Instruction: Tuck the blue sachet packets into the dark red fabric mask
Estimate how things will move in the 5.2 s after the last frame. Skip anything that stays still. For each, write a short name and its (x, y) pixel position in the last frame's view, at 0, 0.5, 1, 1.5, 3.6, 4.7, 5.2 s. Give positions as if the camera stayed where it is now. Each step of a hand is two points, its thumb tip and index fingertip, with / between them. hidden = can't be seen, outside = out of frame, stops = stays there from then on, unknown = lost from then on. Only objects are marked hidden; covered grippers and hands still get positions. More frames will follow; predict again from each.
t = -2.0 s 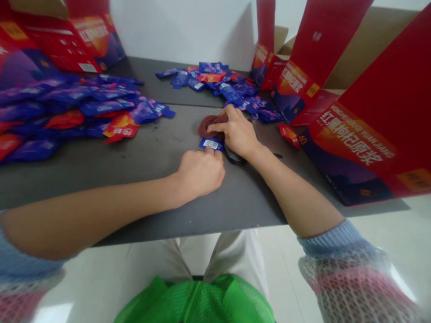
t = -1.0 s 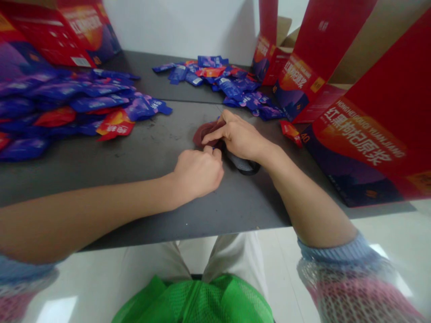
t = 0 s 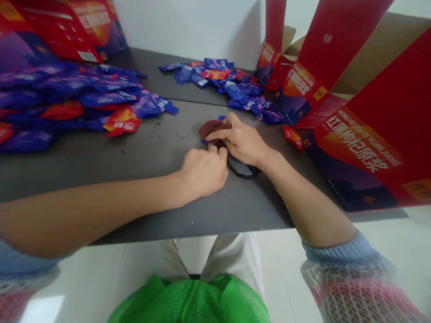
dark red and gray cloth: (218, 135) (238, 123) (231, 128) (232, 142) (202, 142) (220, 143) (244, 136)
blue sachet packet: (214, 135) (219, 132) (215, 132) (215, 121) hidden (202, 141) (215, 139)
left hand: (225, 164)/(218, 155) (224, 164)/(219, 153) (223, 161)/(217, 151) (211, 131)/(206, 122) unknown
right hand: (224, 136)/(210, 136) (238, 120)/(230, 118) (234, 128)/(223, 124) (231, 144)/(218, 145) (207, 140)/(207, 122) (224, 133)/(213, 131) (248, 118)/(246, 119)

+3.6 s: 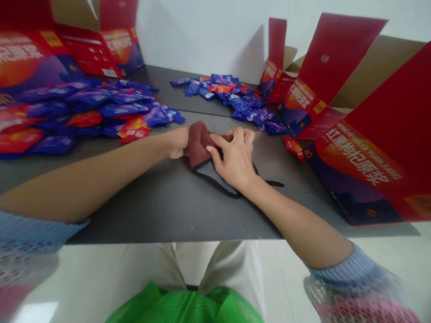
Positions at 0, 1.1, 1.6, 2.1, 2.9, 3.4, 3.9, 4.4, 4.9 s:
dark red and gray cloth: (205, 151) (222, 152) (246, 145) (218, 145) (245, 140) (210, 163) (238, 146) (208, 153) (232, 142)
blue sachet packet: hidden (206, 149) (218, 148) (206, 150) (219, 147) (218, 142) (215, 148) stops
right hand: (210, 149)/(211, 132) (227, 142)/(216, 140) (250, 129)/(248, 129) (206, 156)/(210, 134) (247, 138)/(237, 134) (214, 166)/(195, 167) (242, 144)/(229, 141) (214, 158)/(198, 158) (234, 145)/(220, 143)

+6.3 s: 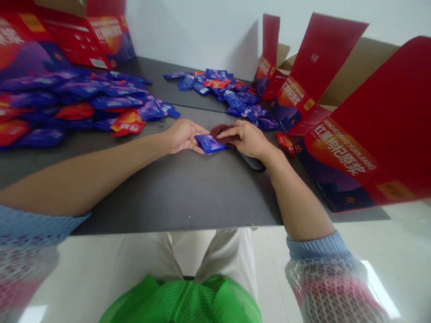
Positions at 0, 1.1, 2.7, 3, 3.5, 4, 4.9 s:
dark red and gray cloth: (228, 135) (221, 153) (220, 137) (229, 131) (215, 139) (205, 153) (221, 133)
blue sachet packet: (211, 144) (209, 139) (206, 149) (210, 147) (206, 144) (215, 130) (210, 149)
left hand: (203, 138)/(215, 139) (208, 139)/(206, 140) (209, 140)/(207, 140) (206, 140)/(203, 142) (208, 136)/(212, 137) (204, 141)/(210, 140) (208, 147)/(214, 142)
right hand: (230, 140)/(216, 137) (221, 161)/(205, 163) (223, 141)/(207, 140) (232, 135)/(220, 130) (214, 143)/(201, 140) (209, 159)/(192, 165) (224, 138)/(211, 136)

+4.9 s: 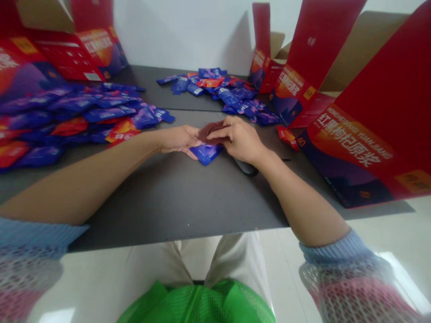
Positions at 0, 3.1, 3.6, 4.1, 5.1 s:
dark red and gray cloth: (217, 134) (195, 142) (205, 138) (222, 131) (221, 124)
blue sachet packet: (207, 151) (204, 120) (189, 139) (198, 135) (198, 135)
left hand: (204, 149)/(210, 143) (197, 104)/(208, 137) (202, 121)/(210, 142) (193, 149)/(212, 152) (197, 155)/(214, 143)
right hand: (221, 138)/(207, 137) (198, 150)/(181, 148) (204, 141)/(193, 135) (223, 133)/(220, 120) (226, 123)/(218, 113)

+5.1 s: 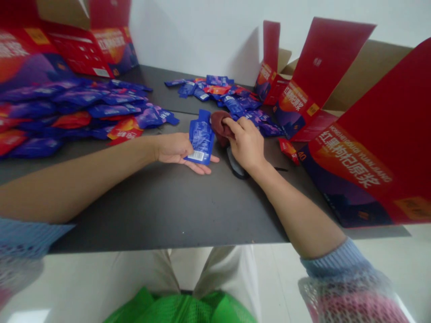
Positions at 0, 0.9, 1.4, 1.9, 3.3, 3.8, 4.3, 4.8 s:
dark red and gray cloth: (224, 131) (206, 136) (215, 141) (220, 170) (235, 161) (236, 164) (230, 168) (228, 166)
blue sachet packet: (201, 140) (203, 155) (204, 147) (207, 136) hidden hidden hidden hidden
left hand: (198, 160)/(216, 149) (209, 164)/(223, 148) (199, 153)/(216, 143) (207, 150)/(216, 136) unknown
right hand: (230, 131)/(223, 120) (212, 141)/(202, 117) (221, 138)/(207, 126) (212, 160)/(207, 161) (232, 153)/(226, 144) (232, 153)/(227, 145) (234, 148)/(227, 147) (233, 148)/(226, 147)

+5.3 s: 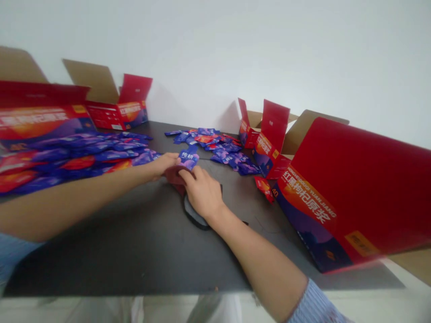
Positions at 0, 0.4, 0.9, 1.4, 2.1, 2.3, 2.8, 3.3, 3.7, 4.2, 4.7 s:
dark red and gray cloth: (185, 187) (184, 191) (200, 182) (211, 171) (199, 185) (214, 181) (182, 191) (199, 188) (204, 183) (175, 196) (199, 189)
blue sachet packet: (188, 161) (192, 164) (185, 175) (186, 181) (182, 186) (189, 185) (177, 188) (184, 181) (183, 185) (194, 179) (182, 185)
left hand: (187, 160)/(188, 163) (181, 157)/(194, 175) (182, 190)/(191, 181) (178, 180)/(185, 184) (178, 181)/(189, 184) (179, 182)/(189, 185) (176, 167)/(191, 180) (180, 180)/(191, 178) (177, 179)/(188, 182) (181, 181)/(189, 183) (181, 182)/(191, 181)
right hand: (187, 182)/(181, 174) (188, 181)/(185, 175) (205, 174)/(204, 176) (214, 166)/(212, 156) (195, 184)/(194, 179) (209, 179)/(209, 175) (175, 195)/(175, 189) (191, 189)/(189, 184) (197, 183)/(198, 182) (167, 204)/(162, 197) (195, 191)/(190, 188)

